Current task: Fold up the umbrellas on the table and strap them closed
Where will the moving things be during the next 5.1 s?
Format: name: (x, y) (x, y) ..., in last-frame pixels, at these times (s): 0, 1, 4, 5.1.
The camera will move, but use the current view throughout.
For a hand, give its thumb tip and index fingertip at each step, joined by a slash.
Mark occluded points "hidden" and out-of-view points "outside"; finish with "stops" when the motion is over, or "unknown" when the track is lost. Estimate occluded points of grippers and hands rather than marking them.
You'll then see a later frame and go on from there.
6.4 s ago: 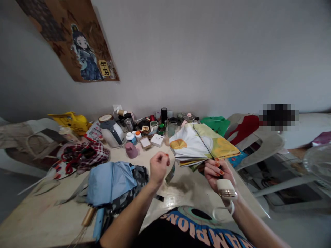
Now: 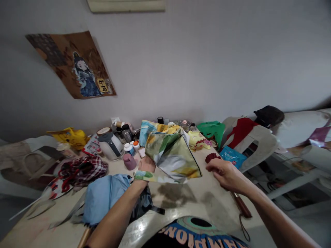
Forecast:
yellow floral folding umbrella: (169, 153) (175, 154) (196, 161) (205, 163)
left hand: (152, 160)/(154, 160) (161, 172)/(164, 170) (187, 187)/(193, 176) (201, 182)/(201, 163)
right hand: (214, 171)/(206, 172) (180, 184)/(181, 184) (187, 183)/(185, 174) unknown

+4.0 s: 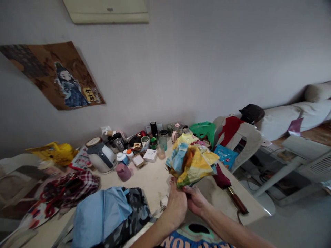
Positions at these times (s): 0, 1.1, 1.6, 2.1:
yellow floral folding umbrella: (190, 164) (197, 165) (196, 164) (203, 160)
left hand: (184, 191)/(188, 179) (195, 185)/(194, 166) (194, 184)/(196, 165) (173, 173)/(176, 164)

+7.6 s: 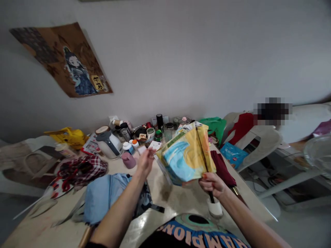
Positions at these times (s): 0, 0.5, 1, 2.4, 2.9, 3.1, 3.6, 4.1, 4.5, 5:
yellow floral folding umbrella: (188, 155) (184, 155) (189, 155) (175, 161) (176, 173) (177, 172) (191, 153) (190, 160) (196, 153) (191, 156)
left hand: (152, 146)/(155, 148) (169, 159)/(181, 166) (155, 159)/(163, 160) (218, 171)/(218, 156) (197, 184)/(196, 178) (204, 162)/(197, 156) (161, 152)/(170, 154) (187, 146)/(183, 139) (173, 141)/(174, 138) (169, 160)/(170, 156)
right hand: (204, 176)/(209, 180) (198, 175)/(204, 179) (199, 172)/(205, 177) (186, 194)/(190, 190) (184, 196)/(186, 190) (189, 190)/(193, 190) (205, 177)/(210, 180) (190, 184)/(193, 185) (203, 181)/(205, 186) (197, 183)/(201, 187)

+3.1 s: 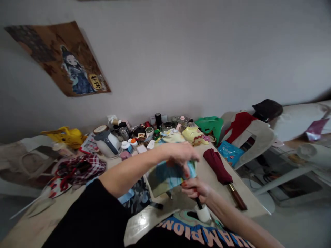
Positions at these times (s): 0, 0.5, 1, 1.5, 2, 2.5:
yellow floral folding umbrella: (175, 169) (189, 150) (187, 157) (193, 151) (188, 154) (184, 156)
left hand: (200, 158)/(193, 152) (159, 150)/(168, 152) (184, 144)/(181, 137) (171, 139)/(172, 136) (167, 158)/(168, 154) (179, 162)/(177, 161)
right hand: (186, 186)/(190, 186) (201, 173)/(206, 176) (187, 180)/(190, 181) (200, 177)/(202, 182) (194, 179)/(198, 183) (187, 186)/(191, 184)

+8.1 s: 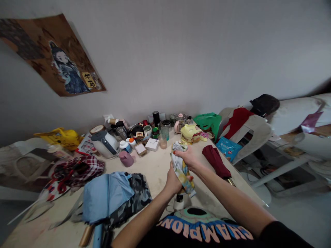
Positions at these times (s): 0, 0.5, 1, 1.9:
left hand: (191, 179)/(181, 161) (183, 170)/(171, 160) (189, 176)/(173, 161) (189, 178)/(173, 160)

